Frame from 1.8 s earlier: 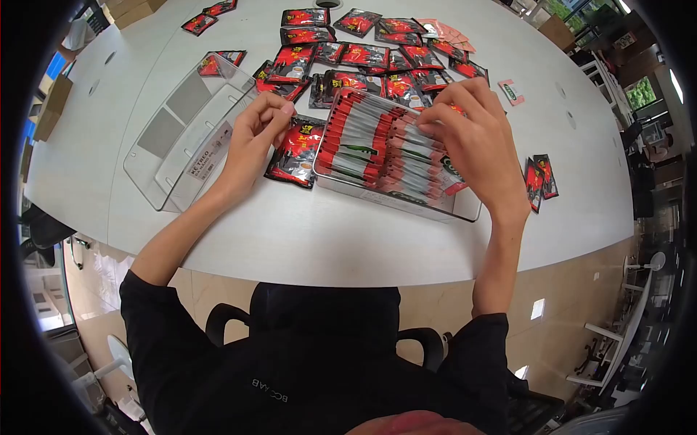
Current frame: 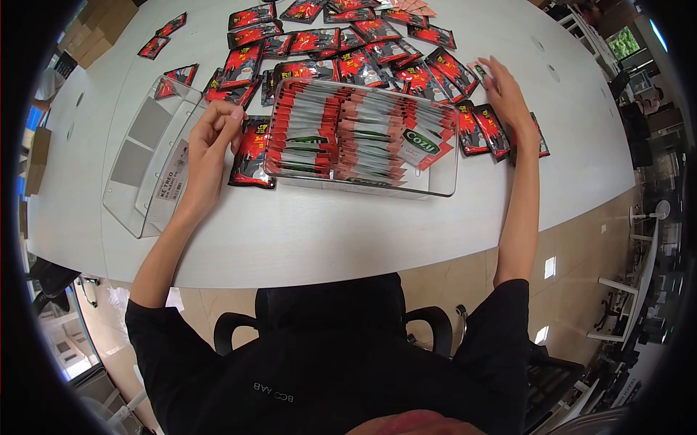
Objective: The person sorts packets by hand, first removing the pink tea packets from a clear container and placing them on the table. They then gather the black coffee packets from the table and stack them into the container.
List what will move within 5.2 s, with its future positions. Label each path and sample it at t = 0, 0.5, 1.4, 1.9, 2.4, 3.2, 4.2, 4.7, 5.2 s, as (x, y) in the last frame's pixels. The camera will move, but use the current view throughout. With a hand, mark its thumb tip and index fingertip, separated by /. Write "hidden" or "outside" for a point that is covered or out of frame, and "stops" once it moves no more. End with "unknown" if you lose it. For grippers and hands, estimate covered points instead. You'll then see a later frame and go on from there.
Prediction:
pink Cozy tea packet: (479, 73) (495, 86) (385, 87) (359, 115) (367, 123) (371, 128) (359, 127) (393, 70) (374, 100)
right hand: (483, 77)/(481, 61) (483, 92)/(491, 72) (404, 99)/(420, 86) (384, 116)/(375, 99) (395, 126)/(396, 117) (396, 121)/(378, 107) (381, 121)/(370, 115) (425, 61)/(423, 46) (399, 86)/(391, 77)

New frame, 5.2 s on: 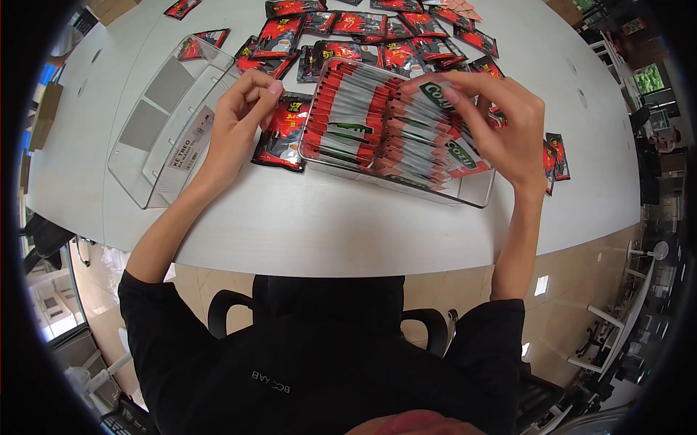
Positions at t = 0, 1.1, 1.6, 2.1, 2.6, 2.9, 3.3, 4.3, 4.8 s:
pink Cozy tea packet: (428, 98) (414, 99) (425, 106) (425, 106) (434, 92) (460, 139) (425, 162) (412, 175) (401, 174)
right hand: (454, 89)/(450, 78) (431, 100)/(437, 96) (474, 154)/(490, 106) (458, 149)/(462, 99) (465, 89)/(467, 82) (501, 119)/(504, 110) (458, 149)/(465, 147) (435, 179)/(439, 175) (424, 182)/(423, 170)

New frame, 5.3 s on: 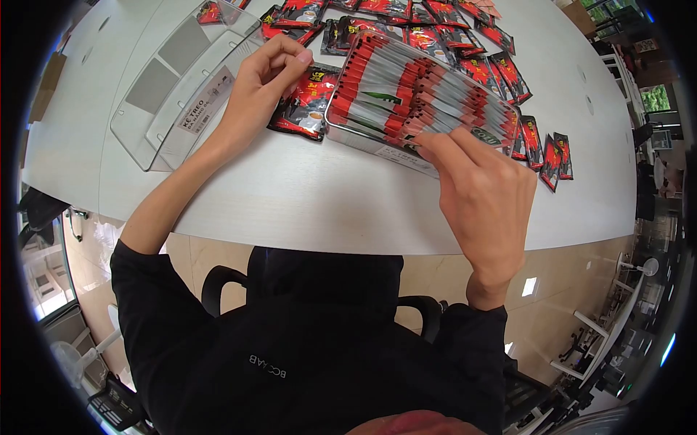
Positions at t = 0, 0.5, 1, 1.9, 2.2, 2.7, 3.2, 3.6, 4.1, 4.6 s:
pink Cozy tea packet: (415, 145) (413, 144) (423, 149) (417, 157) (414, 155) (423, 156) stops
right hand: (448, 163)/(430, 141) (448, 163)/(436, 141) (443, 159)/(446, 146) (431, 177)/(432, 160) (443, 182)/(432, 160) (440, 148)/(446, 138) (438, 149)/(443, 141) (473, 120)/(468, 105) (404, 101)/(401, 87) (402, 107)/(400, 100)

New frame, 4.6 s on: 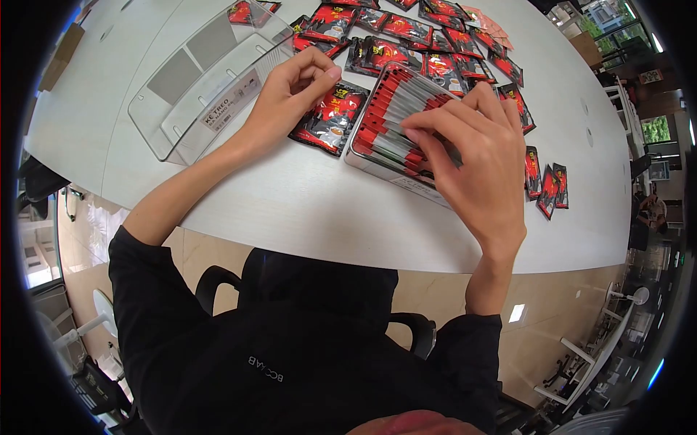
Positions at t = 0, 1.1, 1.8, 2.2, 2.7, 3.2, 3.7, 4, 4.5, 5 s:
left hand: (338, 72)/(335, 82) (340, 74)/(334, 85) (339, 74)/(335, 82) (336, 71)/(331, 81) (337, 70)/(331, 81) (338, 74)/(333, 84) (353, 95)/(348, 96) (354, 99)/(358, 89) (351, 91)/(355, 71) (344, 111)/(345, 81)
right hand: (422, 131)/(421, 125) (414, 128)/(427, 126) (421, 130)/(426, 124) (516, 88)/(518, 83) (457, 100)/(465, 95) (446, 94)/(450, 90) (441, 81)/(446, 85) (434, 84)/(436, 83) (441, 82)/(440, 71) (533, 118)/(540, 105)

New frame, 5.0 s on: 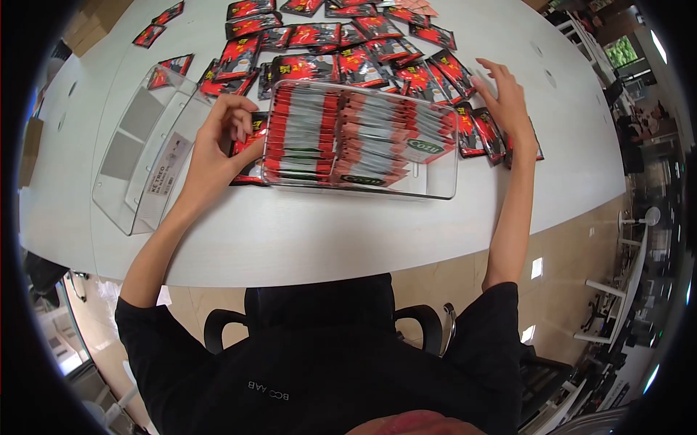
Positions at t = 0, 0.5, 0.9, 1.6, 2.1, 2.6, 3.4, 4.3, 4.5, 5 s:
pink Cozy tea packet: (424, 8) (424, 8) (424, 8) (424, 8) (424, 8) (412, 1) (452, 16) (438, 78) (461, 68) (449, 147)
left hand: (263, 142)/(255, 114) (253, 140)/(250, 119) (257, 133)/(247, 116) (258, 129)/(246, 117) stops
right hand: (473, 78)/(478, 62) (449, 84)/(460, 63) (446, 75)/(450, 63) (462, 33)/(464, 33) (427, 17)/(428, 2) (409, 13)/(405, 2) (459, 25)/(477, 17) (450, 77)/(464, 63) (474, 67)/(489, 45) (465, 126)/(474, 96)

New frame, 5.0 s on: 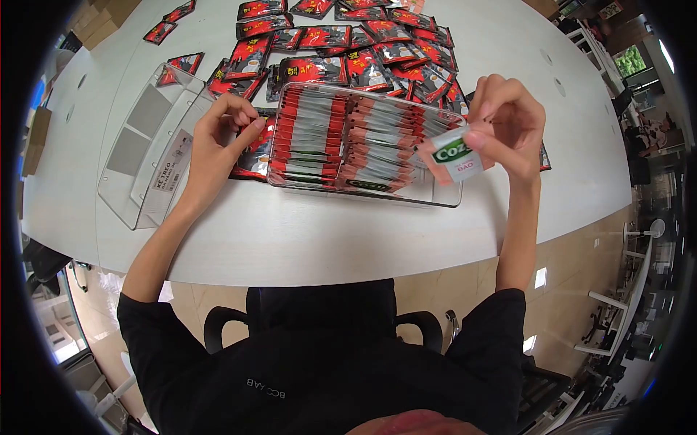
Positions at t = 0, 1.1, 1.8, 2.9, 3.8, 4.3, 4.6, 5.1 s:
pink Cozy tea packet: (455, 154) (445, 150) (446, 152) (434, 171) (448, 152) (437, 169) (434, 162) (435, 160)
right hand: (472, 134)/(481, 103) (452, 135)/(455, 117) (450, 134)/(452, 116) (448, 140)/(448, 124) (480, 132)/(488, 133) (467, 173)/(482, 183) (453, 182)/(468, 163) (447, 175)/(445, 145)

